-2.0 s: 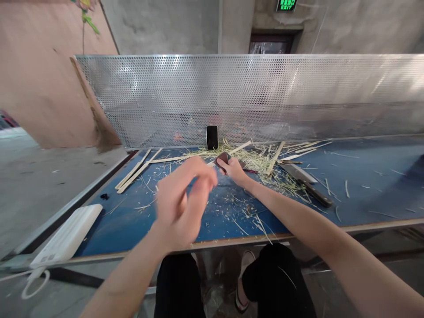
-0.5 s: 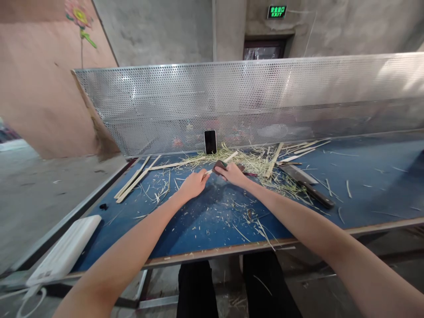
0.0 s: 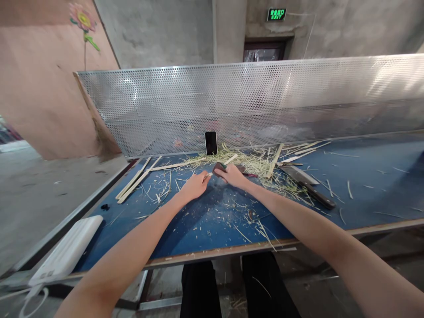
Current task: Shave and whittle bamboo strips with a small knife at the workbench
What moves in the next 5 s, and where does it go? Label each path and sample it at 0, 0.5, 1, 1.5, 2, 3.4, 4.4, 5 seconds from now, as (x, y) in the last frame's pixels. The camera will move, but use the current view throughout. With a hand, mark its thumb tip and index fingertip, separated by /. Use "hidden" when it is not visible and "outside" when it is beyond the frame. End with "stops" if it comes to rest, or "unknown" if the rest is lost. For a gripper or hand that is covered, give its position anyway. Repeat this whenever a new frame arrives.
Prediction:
right hand: (215, 168)/(227, 180) (215, 169)/(226, 181) (217, 167)/(227, 180) (220, 163)/(224, 173) (218, 163)/(222, 176) (216, 168)/(222, 178) (212, 171)/(220, 183) (212, 171)/(219, 184)

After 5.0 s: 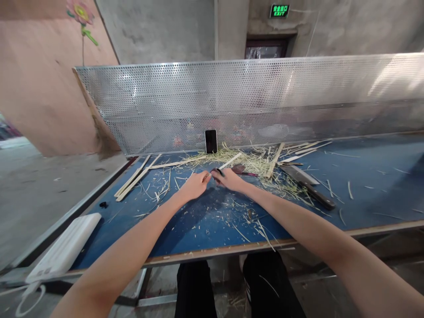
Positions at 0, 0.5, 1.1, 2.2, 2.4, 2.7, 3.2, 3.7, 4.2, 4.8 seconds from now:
dark brown sanding block: (217, 174) (227, 164) (229, 162) (234, 158) (219, 171) (234, 158) (230, 160) (228, 162) (229, 162) (236, 158)
right hand: (212, 170)/(219, 183) (221, 160)/(225, 173) (223, 157)/(226, 171) (227, 153)/(230, 167) (213, 168)/(219, 180) (228, 152)/(230, 166) (224, 156)/(227, 168) (222, 157)/(225, 171) (222, 158)/(224, 168) (232, 151)/(232, 161)

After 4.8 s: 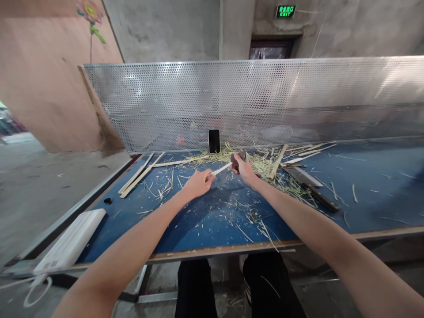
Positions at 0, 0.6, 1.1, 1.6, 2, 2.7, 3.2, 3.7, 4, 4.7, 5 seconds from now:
long pale bamboo strip: (213, 174) (213, 174) (212, 174) (208, 173) (208, 173) (211, 173) (211, 173) (208, 174) (204, 173) stops
dark brown sanding block: (239, 158) (247, 156) (244, 157) (249, 153) (226, 165) (227, 164) (242, 158) (247, 158) (241, 160) stops
left hand: (215, 176)/(213, 179) (214, 177)/(212, 180) (212, 177)/(210, 179) (210, 176)/(208, 179) (209, 177)/(206, 178) (208, 177)/(208, 179) (209, 177)/(207, 181) (208, 177)/(204, 185) (204, 176)/(200, 184) stops
right hand: (235, 150)/(235, 161) (246, 147)/(241, 159) (239, 149)/(241, 160) (245, 146)/(244, 157) (221, 164)/(227, 175) (222, 161)/(227, 172) (240, 151)/(243, 160) (242, 154)/(244, 155) (238, 155)/(238, 156) (234, 156)/(235, 160) (232, 157)/(235, 161)

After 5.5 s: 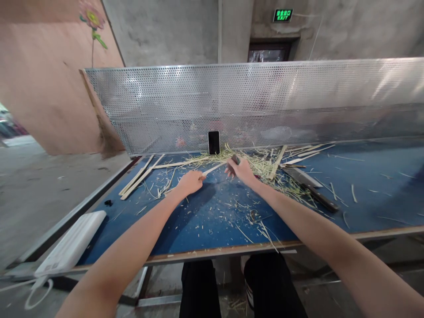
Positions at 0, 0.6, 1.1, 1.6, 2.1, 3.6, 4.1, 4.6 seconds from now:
long pale bamboo strip: (203, 174) (206, 178) (210, 178) (209, 176) (210, 163) (204, 179) (201, 180) (200, 180)
dark brown sanding block: (234, 162) (218, 172) (230, 165) (238, 159) (235, 159) (223, 180) stops
small red-handled knife: (254, 176) (254, 176) (254, 176) hidden hidden hidden (238, 171) (237, 171)
left hand: (202, 178)/(201, 182) (209, 180)/(208, 183) (212, 179)/(208, 183) (212, 178)/(209, 178) (209, 163)/(210, 170) (210, 170)/(214, 173) (205, 167)/(211, 166) (204, 167)/(210, 166)
right hand: (226, 158)/(230, 163) (212, 171)/(222, 186) (224, 163)/(232, 178) (234, 156)/(236, 170) (232, 155)/(235, 171) (232, 162)/(236, 169) (235, 174)/(238, 175) (235, 171)/(238, 174)

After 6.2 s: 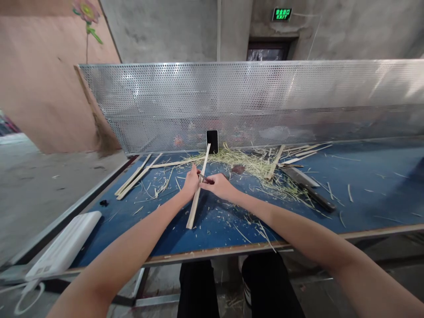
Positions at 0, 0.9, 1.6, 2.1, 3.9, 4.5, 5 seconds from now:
long pale bamboo strip: (199, 185) (210, 168) stops
small red-handled knife: (206, 179) (216, 169) (217, 168) (217, 167) (217, 163) stops
left hand: (196, 163)/(202, 175) (208, 171)/(207, 180) (212, 172)/(207, 182) stops
right hand: (199, 185)/(210, 189) (217, 171)/(220, 172) (219, 170)/(221, 174) (219, 170)/(223, 172) (219, 169)/(218, 169) stops

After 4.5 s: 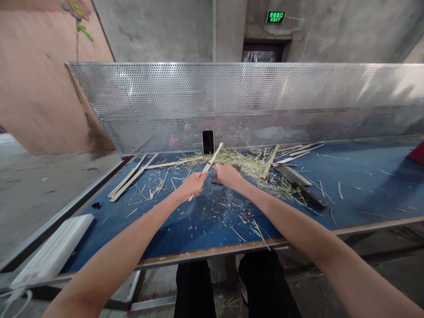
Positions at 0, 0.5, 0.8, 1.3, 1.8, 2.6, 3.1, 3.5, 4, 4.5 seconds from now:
small red-handled knife: (213, 165) (212, 164) (219, 161) (221, 163) (230, 158) (213, 167) (212, 167) (212, 166) (220, 162) (221, 162)
right hand: (213, 171)/(215, 170) (213, 168)/(216, 170) (219, 163)/(220, 167) (214, 165)/(220, 170) (228, 158)/(231, 165) (213, 170)/(213, 173) (215, 170)/(216, 172) (215, 169)/(217, 170) (222, 163)/(222, 166) (220, 159)/(220, 167)

